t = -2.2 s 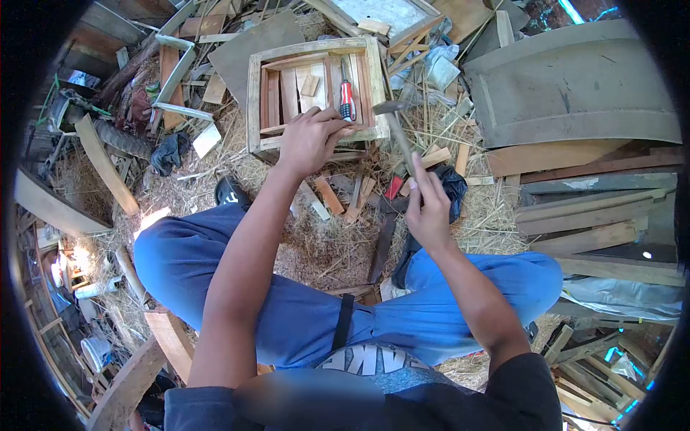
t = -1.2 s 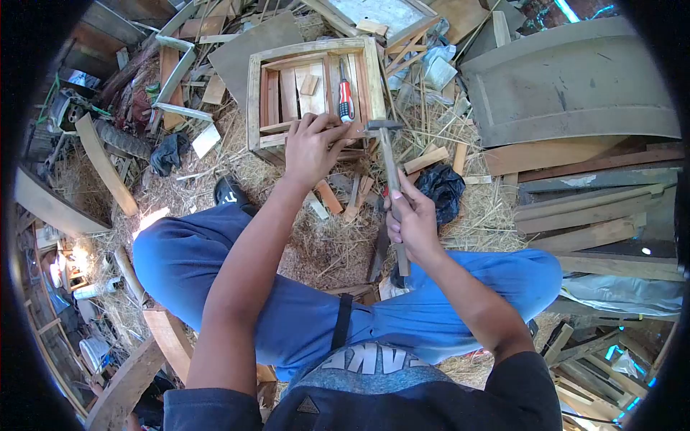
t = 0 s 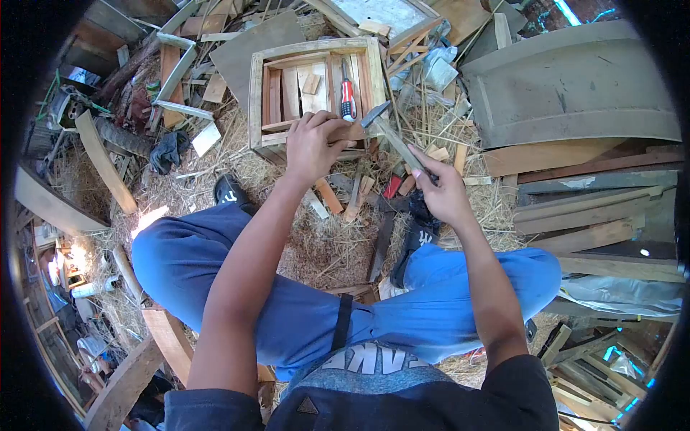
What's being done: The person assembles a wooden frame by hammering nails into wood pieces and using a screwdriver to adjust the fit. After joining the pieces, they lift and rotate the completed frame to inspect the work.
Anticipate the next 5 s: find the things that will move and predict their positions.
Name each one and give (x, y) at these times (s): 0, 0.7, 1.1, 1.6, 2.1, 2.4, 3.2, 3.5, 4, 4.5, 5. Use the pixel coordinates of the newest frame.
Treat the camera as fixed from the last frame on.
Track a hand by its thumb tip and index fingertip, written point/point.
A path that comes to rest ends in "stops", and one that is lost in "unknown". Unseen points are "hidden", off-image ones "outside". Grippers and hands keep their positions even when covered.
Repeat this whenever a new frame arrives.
hammer with wooden handle: (408, 154) (403, 164) (399, 166) (396, 160) (395, 160) (392, 165) (402, 168) (396, 175) (406, 168) (411, 164) (415, 163)
left hand: (347, 141)/(345, 121) (348, 131)/(356, 115) (346, 125)/(355, 114) (348, 125)/(356, 113) (347, 122)/(355, 111) (345, 124)/(352, 111) (356, 128)/(364, 115) (356, 128)/(365, 114) (357, 126)/(364, 115) stops
right hand: (415, 166)/(414, 143) (405, 171)/(400, 166) (403, 172)/(396, 178) (401, 169)/(398, 179) (397, 170)/(397, 182) (399, 167)/(395, 182) (406, 176)/(404, 184) (402, 186)/(403, 186) (408, 178)/(408, 185) (411, 176)/(408, 179) (416, 173)/(410, 172)

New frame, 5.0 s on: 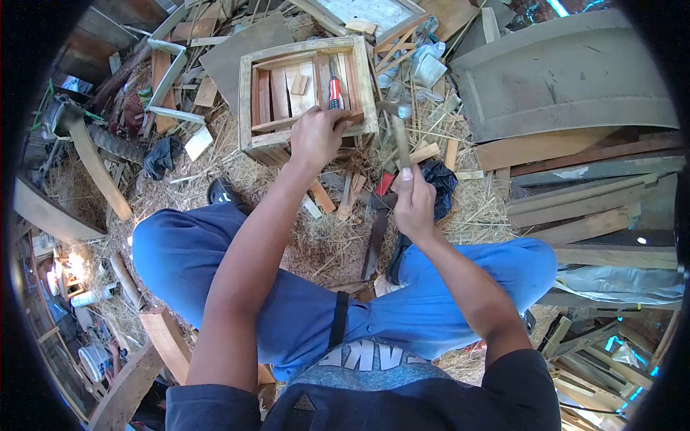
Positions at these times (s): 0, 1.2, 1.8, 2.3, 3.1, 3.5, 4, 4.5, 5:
hammer with wooden handle: (403, 157) (388, 160) (391, 156) (390, 155) (417, 124) (414, 93) (427, 108) (428, 117) (426, 120)
reddish-brown wooden slat: (331, 123) (331, 123) (330, 122) (330, 122) (335, 106) (341, 109) (355, 129) (354, 128) (341, 127)
left hand: (347, 120)/(347, 110) (346, 121)/(347, 112) (345, 120)/(345, 112) (345, 120)/(345, 112) (345, 101)/(341, 91) (357, 102)/(352, 97) (364, 127)/(358, 115) (364, 125)/(355, 115) (357, 124)/(349, 109)
right hand: (404, 168)/(399, 167) (391, 167)/(395, 175) (396, 165)/(398, 173) (394, 166)/(397, 173) (396, 127)/(398, 138) (383, 110)/(382, 95) (395, 110)/(388, 114) (398, 107)/(390, 115) (405, 102)/(402, 112)

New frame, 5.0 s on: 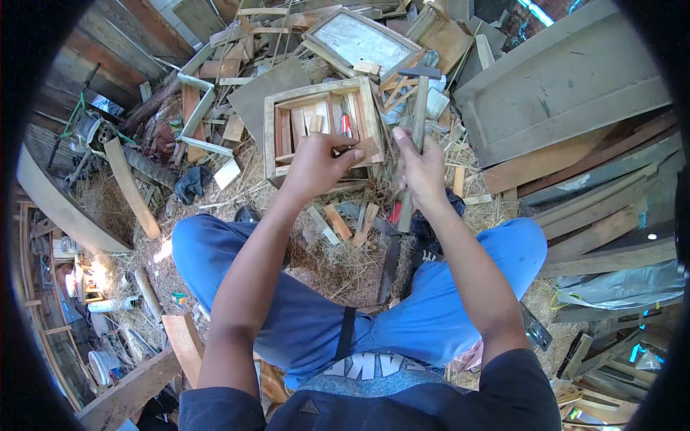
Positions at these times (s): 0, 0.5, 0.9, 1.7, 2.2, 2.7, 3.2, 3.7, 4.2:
hammer with wooden handle: (415, 145) (418, 181) (406, 194) (414, 191) (413, 184) (398, 188) (396, 174) (409, 160) (413, 163)
right hand: (396, 132)/(396, 141) (406, 174)/(407, 159) (399, 190)/(392, 180) (412, 181)/(411, 163) (411, 179)/(408, 162) (397, 186)/(395, 165) (398, 185)/(397, 155) (406, 178)/(415, 141) (405, 178)/(410, 144)

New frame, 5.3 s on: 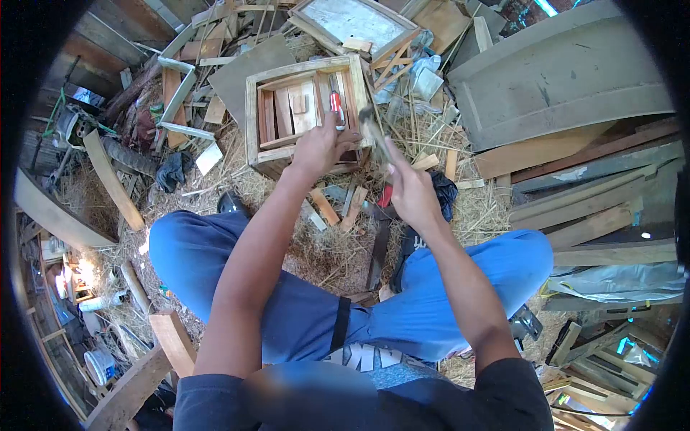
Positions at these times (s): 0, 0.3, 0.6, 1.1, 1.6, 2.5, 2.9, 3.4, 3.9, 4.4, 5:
hammer with wooden handle: (386, 156) (394, 150) (387, 163) (392, 150) (382, 167) (390, 155) (390, 156) (403, 146) (383, 167) (423, 141) (434, 134)
left hand: (346, 141)/(334, 119) (346, 143)/(338, 126) (349, 142)/(346, 129) (344, 144)/(342, 129) (349, 144)/(345, 130) (342, 142)/(340, 128) (341, 143)/(339, 129) (344, 144)/(337, 130) (345, 141)/(344, 128) (346, 145)/(353, 131) (350, 142)/(352, 129)
right hand: (393, 171)/(392, 136) (396, 161)/(400, 123) (393, 173)/(389, 143) (390, 169)/(390, 133) (393, 186)/(385, 154) (396, 175)/(393, 140) (397, 174)/(396, 142) (404, 163)/(404, 131) (391, 179)/(385, 151) (421, 146)/(426, 120) (431, 140)/(437, 118)

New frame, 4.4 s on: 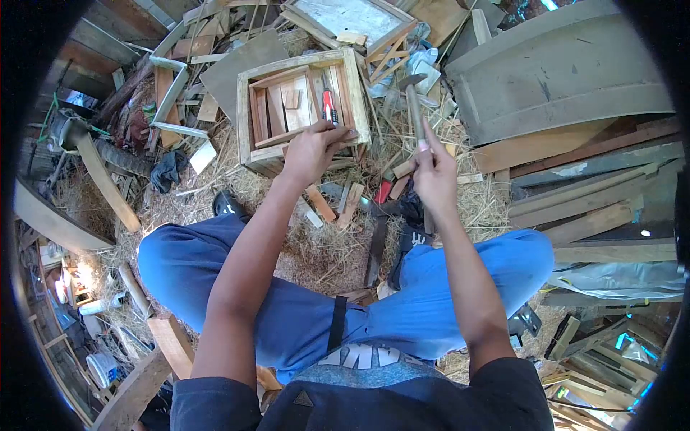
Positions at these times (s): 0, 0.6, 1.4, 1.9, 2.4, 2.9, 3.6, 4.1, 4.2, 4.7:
hammer with wooden handle: (420, 137) (431, 130) (372, 136) (357, 142) (361, 152) stops
reddish-brown wooden slat: (321, 141) (322, 141) (310, 137) (308, 137) (313, 136) stops
pale wooden plank: (408, 167) (408, 167) (408, 167) (408, 167) (408, 167) (408, 167) (411, 156) (430, 147) (441, 149) (438, 162)
short pale wooden strip: hidden hidden hidden hidden hidden (419, 155) (426, 157) (431, 159) (423, 166) (426, 138)
left hand: (340, 143)/(347, 127) (345, 139)/(347, 126) (335, 132)/(340, 121) (330, 129)/(329, 118) (354, 175)/(346, 181) (359, 196)/(356, 192) (352, 190)/(346, 186) (351, 195)/(352, 190) (349, 198)/(348, 193) (332, 213)/(331, 210)
right hand: (419, 143)/(423, 116) (429, 137)/(435, 113) (375, 145)/(378, 120) (358, 145)/(360, 125) (425, 166)/(434, 150) (418, 166)/(422, 158) (394, 171)/(415, 170) (410, 159)/(417, 160) (417, 156)/(418, 160) (427, 147)/(430, 150)

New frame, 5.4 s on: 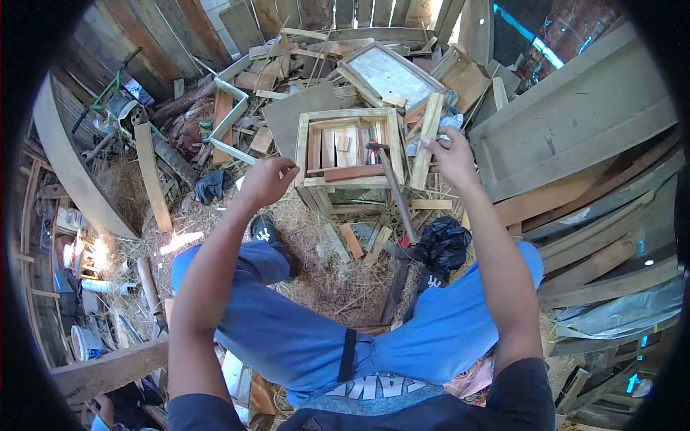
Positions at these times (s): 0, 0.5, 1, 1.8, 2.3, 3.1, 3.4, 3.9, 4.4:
small rectangular wooden frame: (334, 147) (334, 146) (337, 142) (359, 151) (397, 198) (402, 196) (405, 200) (395, 164) (379, 117)
pale wooden plank: (427, 141) (389, 132) (392, 124) (429, 100) (442, 93) (417, 102) (405, 103) (355, 72) (308, 59)
left hand: (296, 168)/(291, 166) (310, 169)/(314, 162) (311, 157)/(311, 153) (313, 91)/(326, 113) (371, 132)/(382, 148) (371, 124)/(384, 134) (377, 130)/(389, 139) (347, 112)/(355, 120) (309, 102)/(323, 102)
right hand: (421, 138)/(428, 132) (390, 138)/(393, 129) (395, 127)/(396, 117) (428, 104)/(429, 89) (428, 100)/(432, 88) (406, 115)/(409, 103) (401, 118)/(404, 105) (420, 112)/(423, 104) (418, 107)/(417, 106)

